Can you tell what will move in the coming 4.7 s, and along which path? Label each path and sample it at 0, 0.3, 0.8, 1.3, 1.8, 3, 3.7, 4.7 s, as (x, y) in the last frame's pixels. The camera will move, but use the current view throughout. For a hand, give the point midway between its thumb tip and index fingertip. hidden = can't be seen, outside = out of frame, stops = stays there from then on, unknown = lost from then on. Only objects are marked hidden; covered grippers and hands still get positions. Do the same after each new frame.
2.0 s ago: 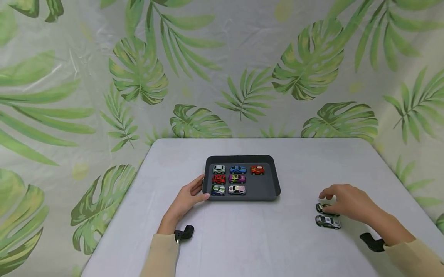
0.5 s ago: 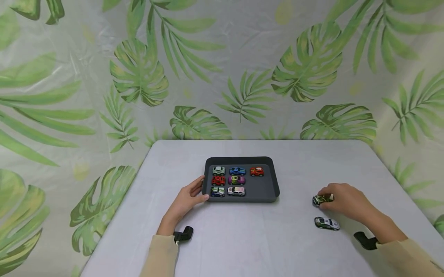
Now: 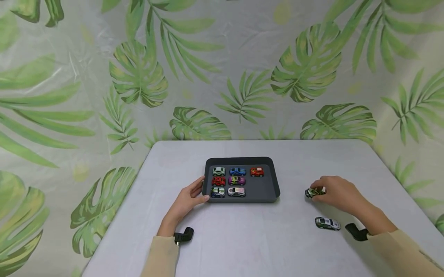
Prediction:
green camouflage toy car: (316, 192) (309, 185) (297, 176) (284, 172) (266, 171) (256, 181) stops
right hand: (313, 194) (307, 187) (295, 179) (281, 174) (266, 172) (257, 181) (258, 181) (280, 181)

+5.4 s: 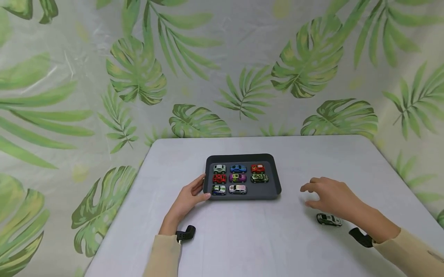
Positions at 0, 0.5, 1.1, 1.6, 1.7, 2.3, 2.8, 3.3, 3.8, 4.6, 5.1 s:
silver and green toy car: (329, 220) (329, 220) (327, 217) (328, 217) (328, 217) (323, 213) (314, 202) (303, 193) (289, 186) (262, 181) (260, 188)
right hand: (306, 198) (316, 214) (323, 221) (322, 221) (323, 221) (318, 215) (310, 203) (299, 194) (286, 187) (260, 183) (258, 186)

